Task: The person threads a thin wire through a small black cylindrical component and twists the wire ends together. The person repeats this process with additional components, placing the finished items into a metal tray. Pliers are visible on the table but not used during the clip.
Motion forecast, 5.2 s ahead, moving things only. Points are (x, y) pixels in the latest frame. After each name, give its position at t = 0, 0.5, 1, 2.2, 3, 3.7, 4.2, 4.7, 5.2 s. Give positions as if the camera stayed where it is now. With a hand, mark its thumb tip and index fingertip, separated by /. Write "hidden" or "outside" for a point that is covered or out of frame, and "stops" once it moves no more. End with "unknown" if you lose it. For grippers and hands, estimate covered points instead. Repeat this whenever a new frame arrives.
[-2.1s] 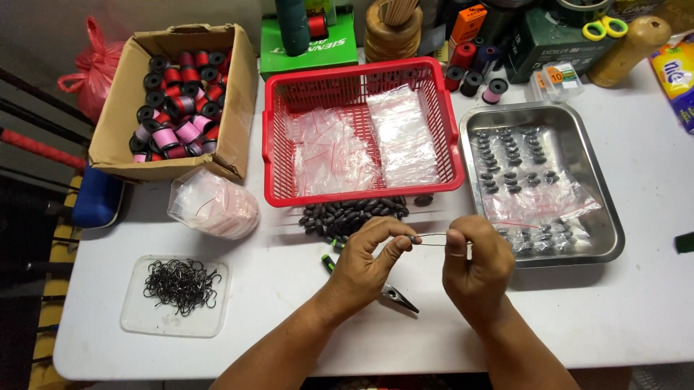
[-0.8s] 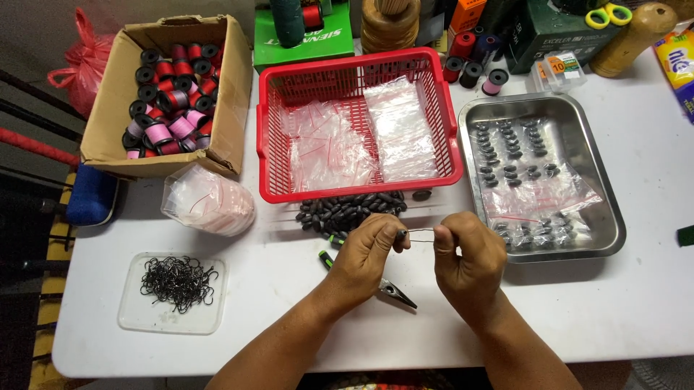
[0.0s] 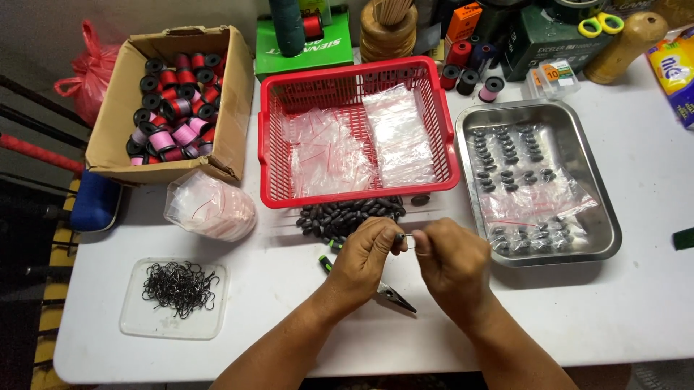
left hand: (390, 225)/(406, 250) (389, 224)/(405, 250) (389, 224)/(403, 250) (410, 240)/(410, 231) (398, 232)/(411, 237) (406, 234)/(413, 220) (408, 240)/(405, 224) (406, 236)/(401, 225) (402, 234)/(397, 222)
right hand: (412, 232)/(420, 244) (419, 226)/(426, 241) (426, 227)/(429, 241) (420, 227)/(424, 241) (426, 228)/(428, 241) (417, 228)/(418, 239) (431, 215)/(416, 222) (418, 222)/(416, 220) (428, 224)/(423, 222)

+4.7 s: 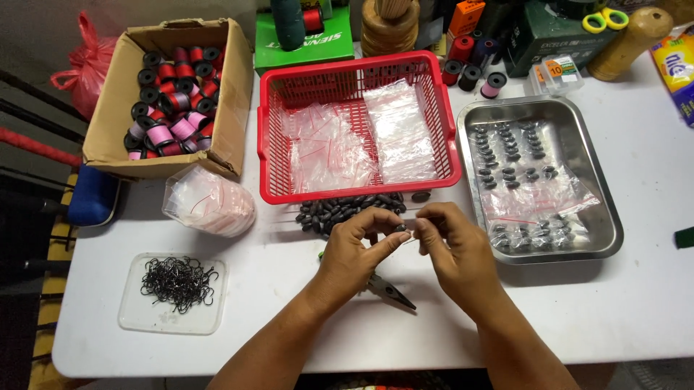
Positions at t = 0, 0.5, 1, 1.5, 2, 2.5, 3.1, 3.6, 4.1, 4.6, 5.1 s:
thin bent metal wire: (412, 238) (413, 232) (413, 233) (417, 231) (420, 231) (415, 230) (412, 232) (424, 231) stops
left hand: (409, 234)/(403, 223) (405, 232)/(399, 220) (405, 231)/(402, 223) (409, 236)/(406, 225) (404, 233)/(403, 224) (405, 236)/(405, 226) (407, 236)/(409, 230) stops
right hand: (421, 220)/(419, 218) (431, 222)/(426, 220) (432, 225)/(427, 224) (428, 222)/(423, 221) (443, 239)/(438, 233) (434, 235)/(428, 232) (418, 236)/(416, 230) (443, 230)/(439, 226) (442, 241)/(433, 234) (436, 238)/(429, 233) (440, 232)/(435, 231)

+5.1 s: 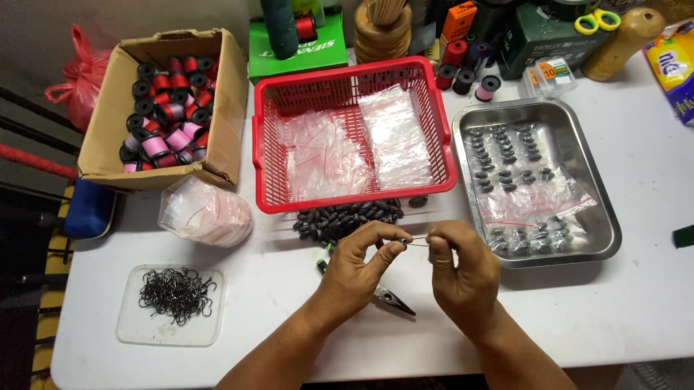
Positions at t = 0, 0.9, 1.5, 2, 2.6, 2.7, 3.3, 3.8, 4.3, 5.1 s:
thin bent metal wire: (420, 241) (422, 242) (410, 246) (413, 244) (420, 244) (412, 244) (420, 248) (418, 247) (445, 228) (440, 220)
left hand: (402, 243)/(410, 241) (402, 242)/(412, 241) (408, 244)/(414, 228) (408, 246)/(407, 233) (406, 248)/(407, 240) (407, 243)/(410, 237) (403, 241)/(410, 243) (400, 239)/(412, 243) (394, 236)/(404, 233) (398, 232)/(405, 225)
right hand: (438, 239)/(433, 239) (436, 242)/(433, 239) (413, 234)/(415, 244) (414, 237)/(417, 247) (436, 241)/(435, 242) (407, 239)/(414, 248) (431, 243)/(428, 247) (424, 240)/(421, 248) (492, 228)/(471, 239) (476, 215)/(462, 221)

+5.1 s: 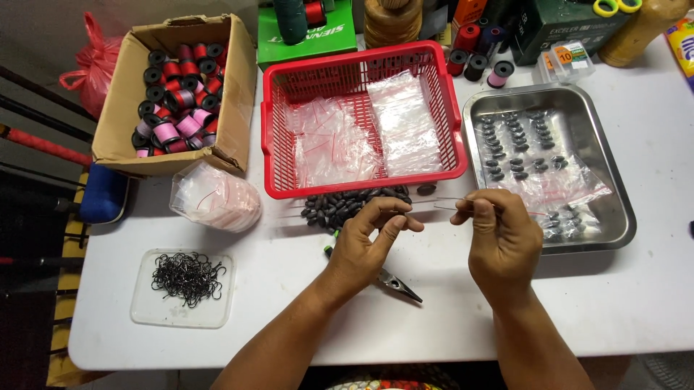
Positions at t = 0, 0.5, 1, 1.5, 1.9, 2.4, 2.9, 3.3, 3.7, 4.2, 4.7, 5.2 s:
thin bent metal wire: (448, 204) (443, 207) (441, 201) (428, 210) (423, 216) (421, 222) stops
left hand: (405, 216)/(413, 209) (403, 217)/(409, 207) (409, 220)/(409, 207) (411, 220)/(405, 210) (414, 222)/(407, 212) (413, 226)/(407, 216) (414, 225)/(413, 216) (411, 223)/(414, 214) (409, 222)/(415, 216) (409, 221)/(416, 215) (408, 227)/(409, 220) (412, 232)/(411, 220)
right hand: (485, 198)/(470, 205) (470, 196)/(458, 202) (462, 197)/(447, 200) (443, 219)/(434, 214) (437, 219)/(428, 214) (431, 223)/(429, 217) (418, 223)/(415, 219) (434, 220)/(430, 217) (437, 219)/(433, 213) (441, 218)/(431, 214) (443, 225)/(438, 218) (434, 228)/(429, 221)

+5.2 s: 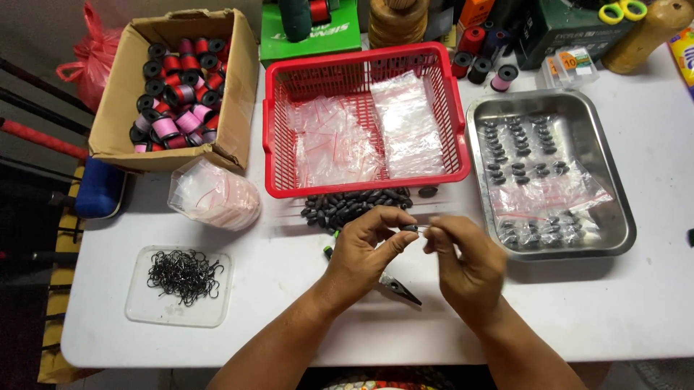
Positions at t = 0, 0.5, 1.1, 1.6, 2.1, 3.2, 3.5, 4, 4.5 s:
small black oval sinker: (410, 229) (410, 227) (410, 225) (415, 231) (411, 232) (406, 234) (399, 221) (395, 212) (392, 212)
thin bent metal wire: (423, 227) (421, 228) (424, 226) (421, 229) (424, 229) (417, 233) (478, 215) (484, 195) (479, 197)
left hand: (414, 235)/(413, 223) (413, 233)/(418, 225) (407, 227)/(416, 225) (410, 231)/(419, 231) (404, 227)/(416, 237) (397, 222)/(412, 245) (394, 215)/(407, 226) (399, 216)/(396, 209) (391, 212)/(404, 209)
right hand: (436, 231)/(432, 224) (432, 236)/(427, 226) (442, 230)/(436, 227) (428, 234)/(420, 232) (440, 235)/(436, 234) (426, 238)/(423, 234) (506, 214)/(501, 218) (520, 191)/(508, 192) (512, 191)/(501, 193)

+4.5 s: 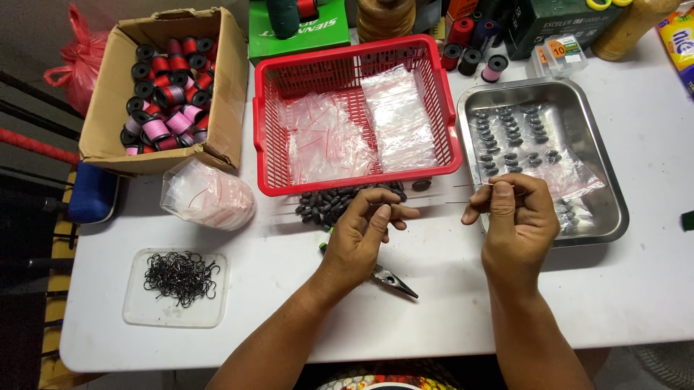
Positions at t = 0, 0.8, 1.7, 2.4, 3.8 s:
small black oval sinker: (385, 206) (390, 207) hidden hidden (402, 210)
thin bent metal wire: (472, 187) (469, 191) (466, 185) (458, 185) (429, 209)
left hand: (385, 206)/(397, 202) (392, 211)/(396, 199) (402, 212)/(400, 202) (400, 213)/(393, 203) (407, 217)/(404, 200)
right hand: (504, 181)/(493, 183) (501, 182)/(491, 184) (494, 178)/(483, 180) (482, 178)/(469, 178) (448, 209)/(439, 204)

